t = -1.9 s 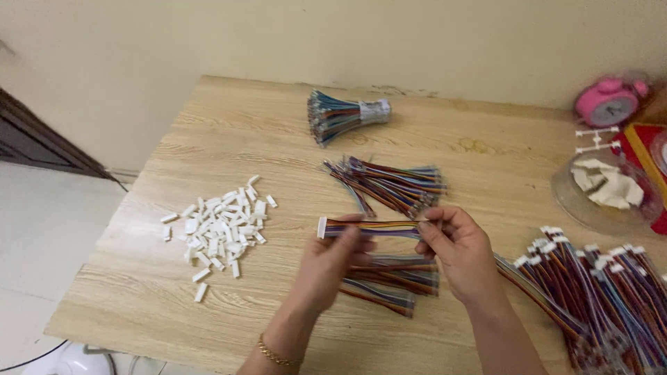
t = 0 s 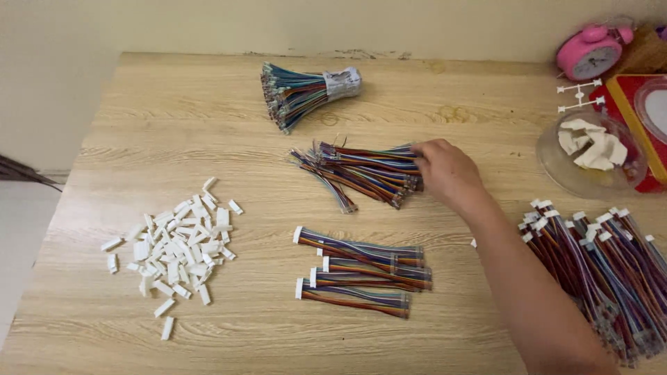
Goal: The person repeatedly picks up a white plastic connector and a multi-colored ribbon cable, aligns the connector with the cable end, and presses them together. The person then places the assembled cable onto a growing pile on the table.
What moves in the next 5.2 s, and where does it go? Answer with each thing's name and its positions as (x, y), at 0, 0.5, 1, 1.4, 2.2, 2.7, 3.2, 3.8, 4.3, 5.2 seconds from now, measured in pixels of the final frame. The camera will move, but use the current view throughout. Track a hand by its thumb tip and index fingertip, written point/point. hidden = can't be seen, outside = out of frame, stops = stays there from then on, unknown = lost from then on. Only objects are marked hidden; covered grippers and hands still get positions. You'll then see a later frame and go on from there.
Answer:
multi-colored ribbon cable: (370, 154) (378, 155) (368, 210) (367, 252) (368, 256) (388, 255) (392, 259) (406, 265) (409, 268) (408, 257)
right hand: (420, 160)/(419, 150) (420, 160)/(420, 147) (440, 233)/(434, 220) (431, 272)/(424, 255) (435, 272)/(429, 254) (448, 257)/(442, 247) (397, 279)/(392, 261) (394, 274)/(389, 270) (397, 280)/(396, 282) (389, 268)/(385, 269)

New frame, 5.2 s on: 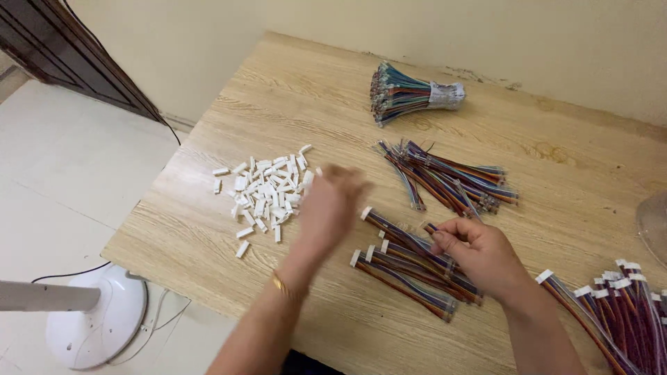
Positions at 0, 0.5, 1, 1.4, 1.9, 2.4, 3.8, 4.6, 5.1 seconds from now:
multi-colored ribbon cable: (459, 235) (459, 245) (466, 249) (475, 255) (479, 259) (488, 261) (497, 262) (502, 262) (504, 262)
white plastic connector: hidden hidden (416, 225) (418, 230) (419, 232) (420, 235) (424, 236) (429, 236) (430, 235)
left hand: (367, 191)/(363, 184) (331, 178)/(329, 170) (408, 221)/(417, 211) (412, 225)/(423, 216) (413, 228)/(423, 220) (414, 232)/(423, 223) (420, 233)/(429, 225) (426, 236)/(433, 225) (426, 233)/(434, 224)
right hand: (439, 238)/(434, 241) (440, 240)/(434, 245) (441, 245)/(440, 251) (444, 252)/(444, 258) (443, 256)/(449, 262) (446, 257)/(453, 260) (452, 256)/(453, 261) (454, 254)/(455, 265) (455, 253)/(457, 258)

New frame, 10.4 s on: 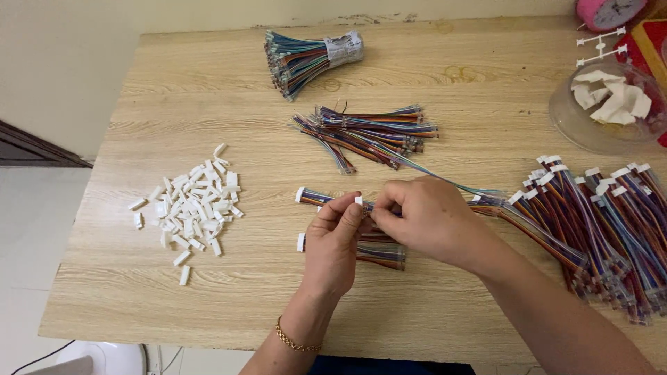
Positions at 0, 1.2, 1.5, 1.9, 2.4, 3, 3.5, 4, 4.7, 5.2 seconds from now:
multi-colored ribbon cable: (429, 207) (431, 204) (432, 204) (422, 203) (400, 207) (367, 202) (376, 191) (369, 195) (390, 210) (396, 211)
white plastic connector: (359, 205) (364, 203) (363, 207) (357, 206) (338, 201) (318, 204) hidden hidden (339, 187) hidden
left hand: (355, 207)/(357, 197) (359, 205)/(363, 197) (358, 208)/(364, 200) (352, 207)/(357, 198) (332, 201)/(337, 194) (312, 200)/(314, 191) (371, 199)/(368, 190) (389, 199)/(391, 197) (357, 189)/(364, 194) (368, 197)/(379, 193)
right hand: (377, 217)/(384, 214) (376, 213)/(384, 215) (375, 214)/(384, 218) (368, 214)/(377, 219) (365, 202)/(363, 194) (411, 196)/(409, 204) (402, 193)/(398, 198) (402, 202)/(398, 206) (413, 203)/(412, 188) (388, 204)/(389, 205)

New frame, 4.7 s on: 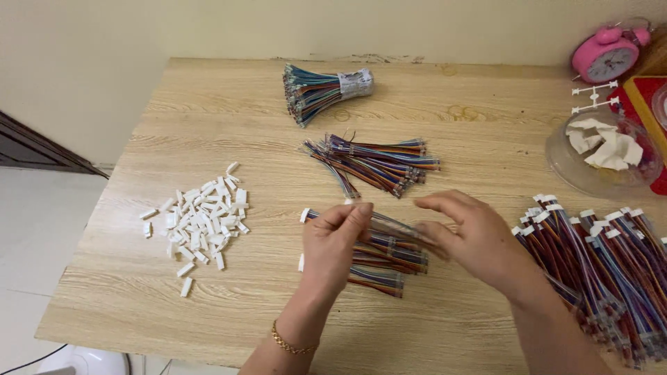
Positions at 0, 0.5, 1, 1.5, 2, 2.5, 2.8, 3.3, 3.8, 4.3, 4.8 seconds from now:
multi-colored ribbon cable: (396, 229) (401, 231) (401, 232) (405, 235) (414, 247) (416, 249) (414, 247) (421, 243) (423, 243) (440, 244) (441, 244)
white plastic connector: (349, 204) hidden hidden hidden (375, 246) (376, 251) (377, 243) (380, 233) stops
left hand: (366, 208)/(372, 213) (376, 216)/(386, 213) (376, 216)/(383, 220) (379, 218)/(383, 224) (371, 239)/(376, 240) (378, 238)/(383, 245) (376, 230)/(380, 240) (371, 220)/(379, 232) (371, 222)/(376, 234) (367, 220)/(376, 231) (372, 221)/(384, 230)
right hand: (418, 225)/(417, 211) (394, 224)/(394, 225) (398, 228)/(401, 231) (391, 226)/(394, 229) (399, 223)/(400, 229) (402, 224)/(401, 230) (399, 228)/(402, 233) (395, 236)/(402, 236) (395, 234)/(404, 235) stops

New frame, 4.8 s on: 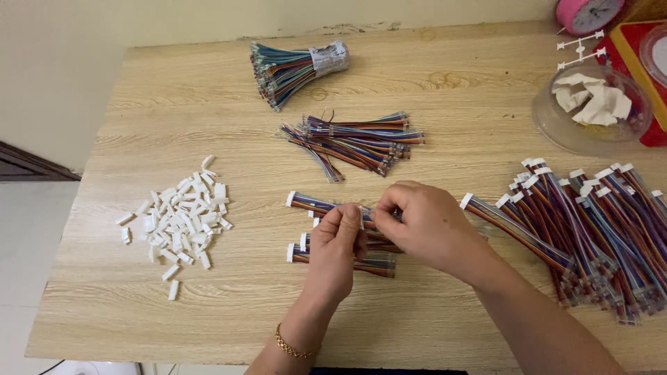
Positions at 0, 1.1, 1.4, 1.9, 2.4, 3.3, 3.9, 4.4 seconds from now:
multi-colored ribbon cable: (422, 226) (409, 229) (400, 228) (394, 228) (352, 219) (366, 235) stops
white plastic connector: (361, 217) (363, 224) (353, 224) (342, 224) (302, 224) (297, 240) stops
multi-colored ribbon cable: hidden hidden hidden hidden (369, 142) (337, 164) (333, 184) (336, 187)
left hand: (353, 208)/(366, 216) (358, 213)/(366, 221) (348, 213)/(357, 223) (339, 213)/(347, 220) (299, 211)/(290, 205) (368, 191)/(372, 181) (355, 195)/(364, 204) (355, 195)/(365, 204)
right hand: (375, 217)/(384, 215) (378, 218)/(384, 218) (365, 223)/(374, 226) (352, 220)/(361, 221) (419, 132)/(424, 120) (395, 176)/(399, 172) (389, 199)/(391, 191) (390, 198)/(392, 193)

